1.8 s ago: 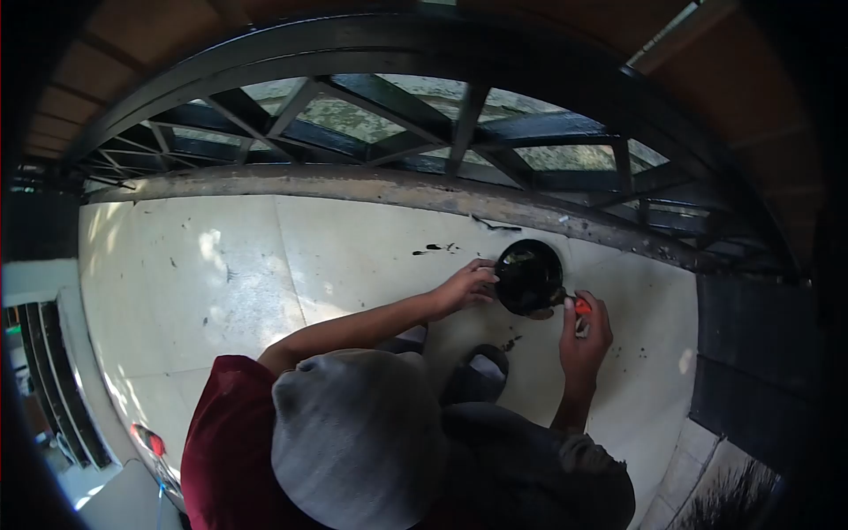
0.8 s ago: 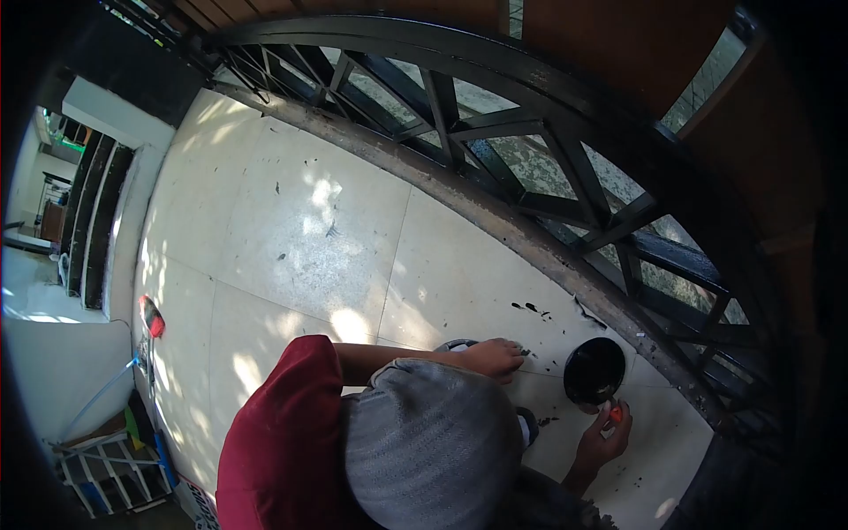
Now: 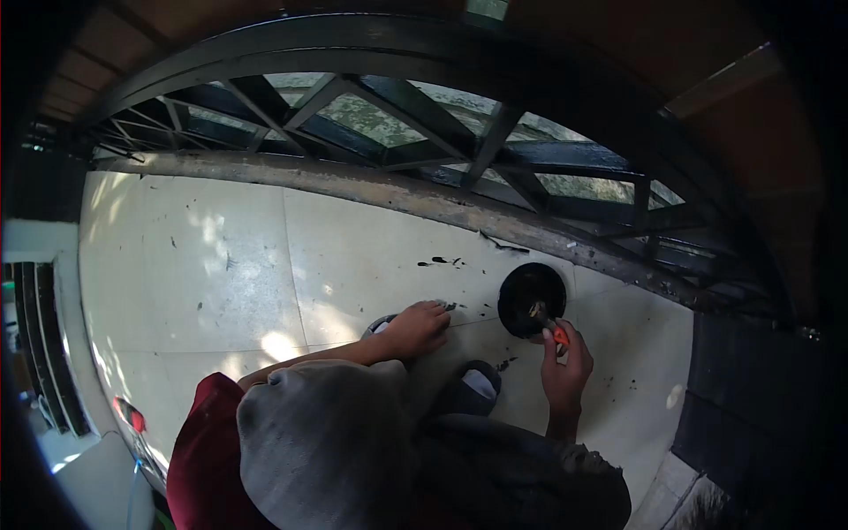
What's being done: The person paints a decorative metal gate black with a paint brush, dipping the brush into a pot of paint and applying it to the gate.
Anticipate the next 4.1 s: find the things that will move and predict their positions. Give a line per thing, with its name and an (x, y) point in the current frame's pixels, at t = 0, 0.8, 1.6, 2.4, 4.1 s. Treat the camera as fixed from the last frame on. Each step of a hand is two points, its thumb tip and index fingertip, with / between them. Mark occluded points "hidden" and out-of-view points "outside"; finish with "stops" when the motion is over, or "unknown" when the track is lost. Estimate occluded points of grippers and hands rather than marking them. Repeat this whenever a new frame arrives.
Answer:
paint brush with orange-tipped handle: (549, 325) (572, 335) (573, 328) (550, 341) (518, 226)
right hand: (549, 337)/(562, 326) (567, 333)/(580, 330) (567, 333)/(580, 327) (554, 368)/(548, 352) (513, 235)/(523, 235)

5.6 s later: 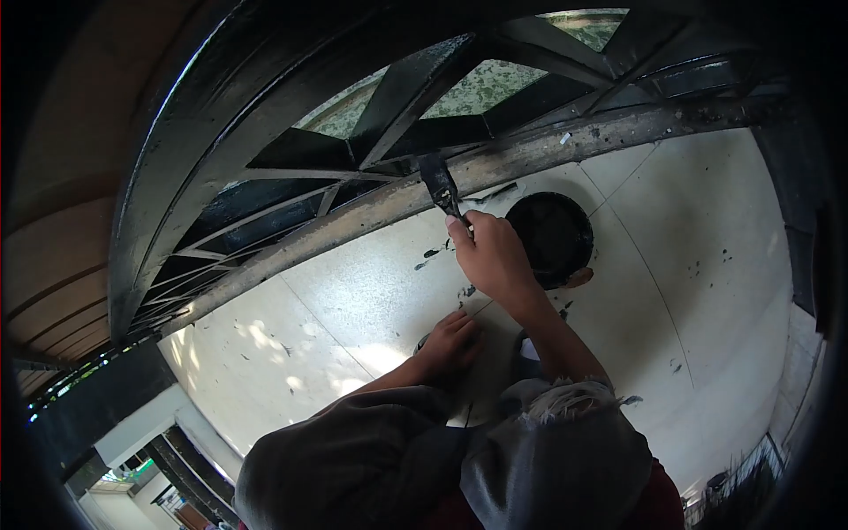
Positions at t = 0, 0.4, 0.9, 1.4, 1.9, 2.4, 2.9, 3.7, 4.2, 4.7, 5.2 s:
paint brush with orange-tipped handle: (449, 203) (426, 195) (441, 208) (447, 204) (451, 192) (433, 190) (424, 183) (427, 168) (424, 170) (444, 195) (434, 195)
left hand: (479, 336)/(474, 333) (481, 339)/(477, 330) (479, 338)/(476, 330) (479, 337)/(474, 329) (478, 337)/(473, 329) (478, 339)/(473, 330) (477, 339)/(470, 334) (467, 343)/(460, 336) (464, 343)/(459, 335) (461, 341)/(457, 333) (467, 333)/(461, 327)
right hand: (450, 222)/(464, 235) (426, 203)/(432, 229) (446, 230)/(455, 239) (459, 227)/(463, 212) (458, 211)/(468, 207) (444, 218)/(452, 213) (438, 222)/(446, 210) (425, 202)/(426, 194) (417, 200)/(418, 196) (451, 220)/(463, 212) (442, 217)/(452, 214)

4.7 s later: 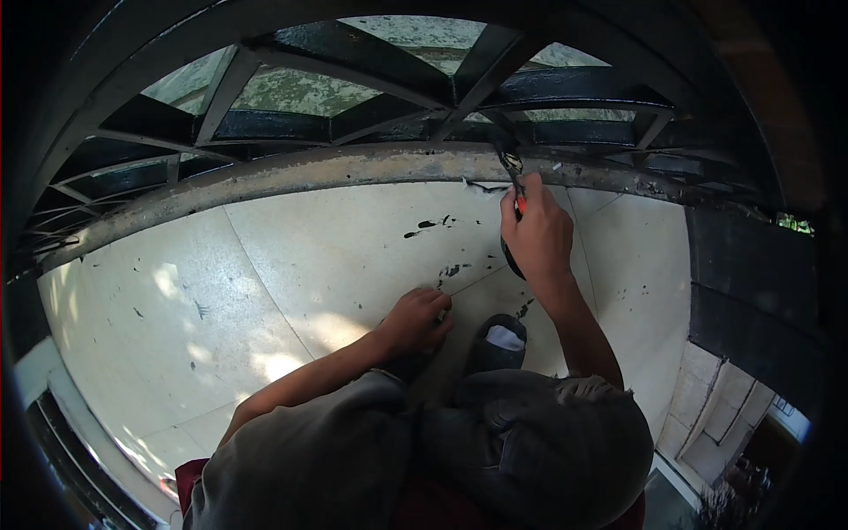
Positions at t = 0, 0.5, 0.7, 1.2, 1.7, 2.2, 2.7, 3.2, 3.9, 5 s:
paint brush with orange-tipped handle: (513, 170) (498, 166) (502, 160) (490, 162) (517, 178) (524, 171) (528, 166) (536, 169) (533, 172) (522, 163)
right hand: (512, 193)/(523, 190) (497, 188)/(510, 188) (501, 183)/(514, 185) (491, 191)/(503, 188) (524, 189)/(524, 196) (534, 182)/(529, 191) (535, 173)/(533, 184) (541, 177)/(541, 188) (540, 180)/(537, 190) (525, 175)/(523, 191)

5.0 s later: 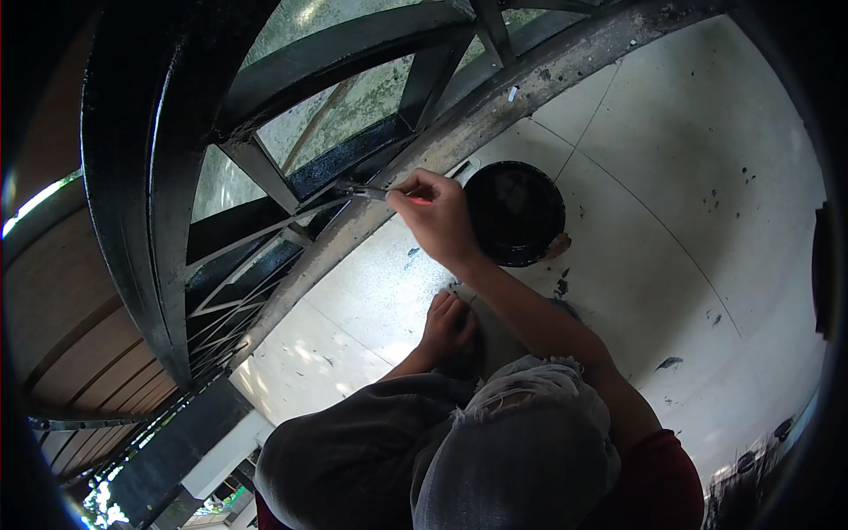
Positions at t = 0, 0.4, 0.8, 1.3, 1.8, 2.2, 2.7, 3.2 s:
paint brush with orange-tipped handle: (376, 193) (372, 210) (379, 191) (379, 202) (358, 237) (351, 232) (350, 225) (360, 237)
right hand: (390, 200)/(404, 211) (398, 205)/(414, 216) (394, 199)/(407, 208) (396, 210)/(407, 215) (376, 253)/(383, 253) (377, 246)/(385, 250) (371, 234)/(382, 242) (392, 243)/(402, 252)

